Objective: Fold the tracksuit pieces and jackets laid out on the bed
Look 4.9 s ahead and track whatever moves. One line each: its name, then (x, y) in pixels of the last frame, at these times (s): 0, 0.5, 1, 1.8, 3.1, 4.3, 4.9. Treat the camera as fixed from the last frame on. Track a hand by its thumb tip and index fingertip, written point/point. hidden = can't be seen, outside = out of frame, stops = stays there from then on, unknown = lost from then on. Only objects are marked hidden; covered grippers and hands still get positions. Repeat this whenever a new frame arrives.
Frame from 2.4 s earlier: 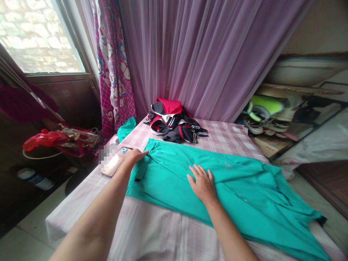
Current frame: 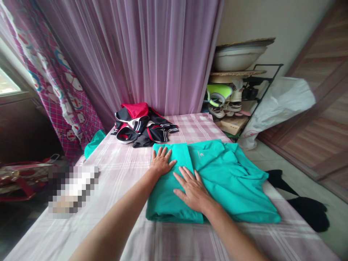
turquoise jacket: (207, 183) (205, 181) (201, 180) (174, 188) (187, 186) (186, 176) (188, 181)
left hand: (175, 160)/(171, 150) (156, 150)/(152, 146) (153, 153)/(151, 155) (136, 165)/(134, 158) (155, 168)/(151, 170) (182, 192)/(180, 171) (156, 200)/(159, 189)
right hand: (173, 189)/(172, 173) (183, 187)/(180, 175) (181, 190)/(178, 178) (217, 166)/(221, 165) (219, 188)/(222, 185) (198, 200)/(192, 182) (229, 250)/(210, 200)

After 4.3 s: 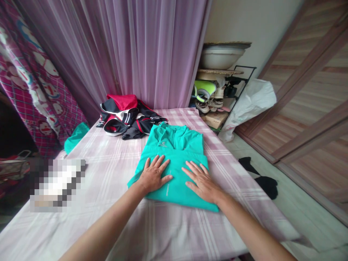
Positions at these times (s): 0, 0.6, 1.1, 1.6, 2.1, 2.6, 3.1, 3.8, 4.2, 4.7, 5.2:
turquoise jacket: (175, 164) (177, 168) (176, 168) (177, 164) (178, 167) (180, 167) (173, 171) (171, 175) (167, 177) (168, 174) (163, 150)
left hand: (172, 178)/(170, 160) (148, 186)/(150, 177) (135, 196)/(144, 177) (135, 183)/(138, 176) (154, 140)/(148, 136) (158, 147)/(153, 139) unknown
right hand: (186, 183)/(180, 169) (209, 219)/(196, 182) (214, 207)/(200, 189) (221, 189)/(213, 179) (203, 148)/(210, 140) (202, 154)/(205, 148) (194, 151)/(194, 143) (165, 153)/(165, 146) (177, 154)/(178, 147) (191, 154)/(199, 150) (189, 139)/(193, 138)

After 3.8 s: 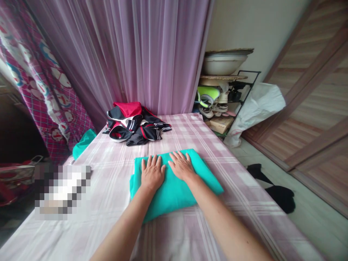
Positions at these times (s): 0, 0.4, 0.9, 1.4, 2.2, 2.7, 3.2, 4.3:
turquoise jacket: (174, 183) (170, 185) (171, 181) (166, 157) (163, 162) (162, 160) (160, 161) (162, 163)
left hand: (165, 165)/(162, 156) (151, 170)/(148, 160) (146, 170)/(136, 159) (140, 146)/(133, 131) (128, 171)/(128, 164) (129, 171)/(129, 166) (129, 172)/(127, 164) (133, 173)/(130, 171)
right hand: (168, 159)/(168, 152) (180, 160)/(182, 153) (195, 161)/(203, 157) (192, 145)/(197, 144) (204, 159)/(206, 154) (198, 157)/(197, 154) (187, 157)/(191, 147) (141, 146)/(145, 142)

